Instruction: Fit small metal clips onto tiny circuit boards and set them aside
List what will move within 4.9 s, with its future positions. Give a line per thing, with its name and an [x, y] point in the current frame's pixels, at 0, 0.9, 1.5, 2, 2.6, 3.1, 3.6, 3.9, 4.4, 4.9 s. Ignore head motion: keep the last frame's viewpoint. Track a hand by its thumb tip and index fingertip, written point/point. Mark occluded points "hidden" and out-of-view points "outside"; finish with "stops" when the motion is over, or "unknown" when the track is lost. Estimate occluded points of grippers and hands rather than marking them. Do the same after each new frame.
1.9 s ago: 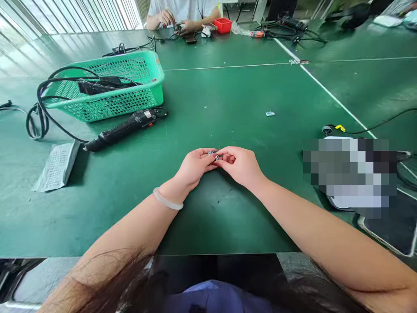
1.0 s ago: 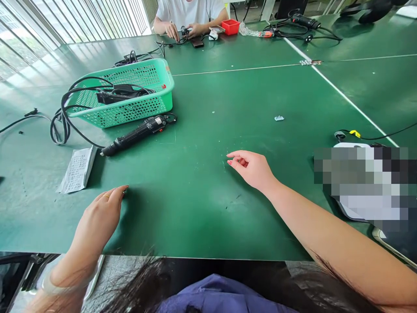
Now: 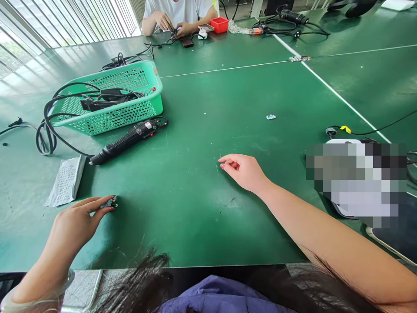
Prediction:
tiny grey-blue circuit board: [110, 203] [112, 203] [178, 175] hidden hidden [219, 162] stops
small metal clip: hidden hidden hidden [211, 173] [221, 177] stops
left hand: [109, 202]/[114, 198] [105, 204]/[112, 195] [181, 175]/[185, 172] [198, 150]/[204, 148] [206, 152]/[209, 146] [219, 162]/[223, 153] [223, 165]/[226, 154] stops
right hand: [222, 165]/[218, 165] [221, 166]/[218, 167] [222, 165]/[218, 166] [221, 167]/[217, 165] [220, 172]/[217, 175] [222, 162]/[224, 162] stops

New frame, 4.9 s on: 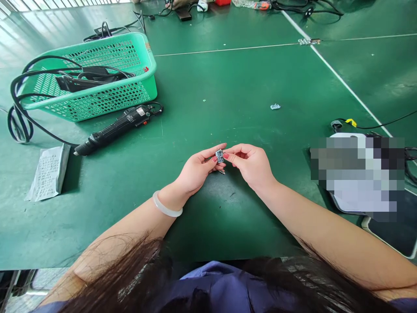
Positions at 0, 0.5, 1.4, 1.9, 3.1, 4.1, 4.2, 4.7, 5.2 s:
tiny grey-blue circuit board: [220, 156] [218, 155] [208, 149] [208, 149] [210, 146] [220, 157] [220, 157] [220, 156] [211, 148]
left hand: [223, 158]/[226, 146] [222, 159]/[225, 144] [210, 150]/[211, 146] [206, 148]/[210, 143] [208, 148]/[206, 145] [224, 159]/[216, 157] [224, 159]/[216, 158] [223, 158]/[215, 157] [209, 146]/[206, 149]
right hand: [222, 154]/[223, 155] [220, 155]/[220, 154] [222, 167]/[217, 167] [220, 162]/[217, 167] [224, 167]/[220, 169] [228, 157]/[221, 157] [228, 157]/[221, 156] [226, 157]/[220, 157] [221, 168]/[220, 164]

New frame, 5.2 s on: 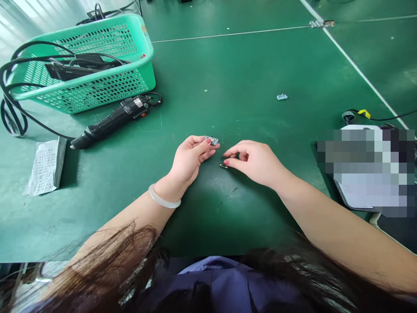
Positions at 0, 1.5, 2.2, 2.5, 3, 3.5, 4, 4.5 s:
tiny grey-blue circuit board: [212, 141] [220, 147] [221, 148] [222, 148] [223, 149] [228, 145] [232, 140] [231, 142]
left hand: [210, 139]/[207, 142] [226, 147]/[221, 143] [228, 151]/[220, 145] [228, 153]/[220, 146] [229, 153]/[220, 148] [224, 156]/[222, 146] [230, 160]/[231, 164] [224, 157]/[232, 163]
right hand: [223, 162]/[222, 158] [227, 149]/[229, 155] [230, 147]/[232, 155] [232, 146]/[233, 156] [228, 147]/[228, 146] [233, 150]/[230, 147] [236, 144]/[234, 140] [234, 145]/[232, 142]

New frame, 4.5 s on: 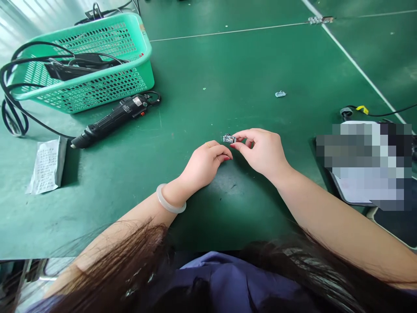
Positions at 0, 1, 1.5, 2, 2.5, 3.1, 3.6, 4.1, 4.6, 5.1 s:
tiny grey-blue circuit board: [229, 139] [224, 147] [224, 149] [224, 149] [224, 147] [224, 147] [221, 143] stops
left hand: [222, 154]/[231, 160] [220, 147]/[220, 146] [220, 149]/[220, 147] [221, 150]/[220, 148] [221, 148]/[221, 146] [220, 148]/[221, 142] [215, 146]/[216, 139] [212, 147]/[211, 142] [212, 146]/[212, 142] [218, 139]/[215, 144]
right hand: [233, 142]/[231, 139] [228, 149]/[223, 147] [229, 149]/[224, 148] [229, 149]/[224, 149] [229, 149]/[224, 148] [229, 149]/[224, 148] [225, 146]/[223, 143] [222, 146]/[219, 144] [223, 146]/[219, 142] [220, 149]/[219, 147]

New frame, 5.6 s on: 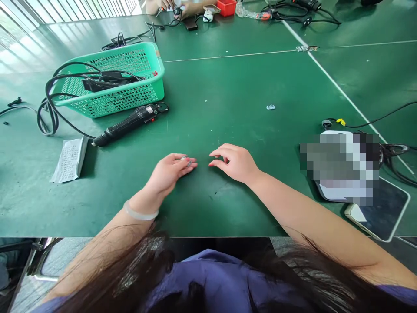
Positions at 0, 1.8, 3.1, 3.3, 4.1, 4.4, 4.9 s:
tiny grey-blue circuit board: [190, 163] [104, 175] [206, 143] [208, 144] [215, 148] stops
left hand: [188, 158]/[187, 158] [109, 176]/[109, 173] [204, 140]/[207, 136] [206, 142]/[209, 137] [222, 155]/[221, 140] stops
right hand: [209, 162]/[210, 159] [215, 155]/[213, 160] [221, 152]/[219, 153] [223, 150]/[215, 150] [219, 147]/[218, 145] stops

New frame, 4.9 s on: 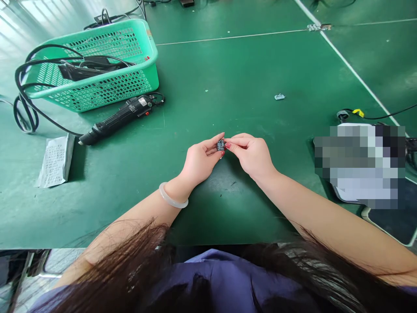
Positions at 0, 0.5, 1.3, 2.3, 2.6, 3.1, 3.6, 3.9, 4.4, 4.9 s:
tiny grey-blue circuit board: [220, 145] [220, 146] [218, 147] [207, 138] [208, 138] [211, 140] [219, 146] [221, 147] [215, 139] [212, 138]
left hand: [225, 154]/[227, 135] [225, 155]/[227, 135] [219, 151]/[223, 138] [205, 138]/[209, 130] [206, 138]/[210, 130] [211, 139]/[213, 132] [222, 151]/[223, 143] [224, 153]/[225, 145] [214, 138]/[215, 133] [211, 138]/[211, 131]
right hand: [225, 143]/[219, 141] [225, 144]/[219, 144] [223, 147]/[219, 146] [220, 155]/[220, 155] [224, 152]/[223, 152] [221, 152]/[217, 153] [227, 143]/[223, 148] [224, 145]/[219, 148] [229, 140]/[223, 142] [217, 156]/[217, 158]

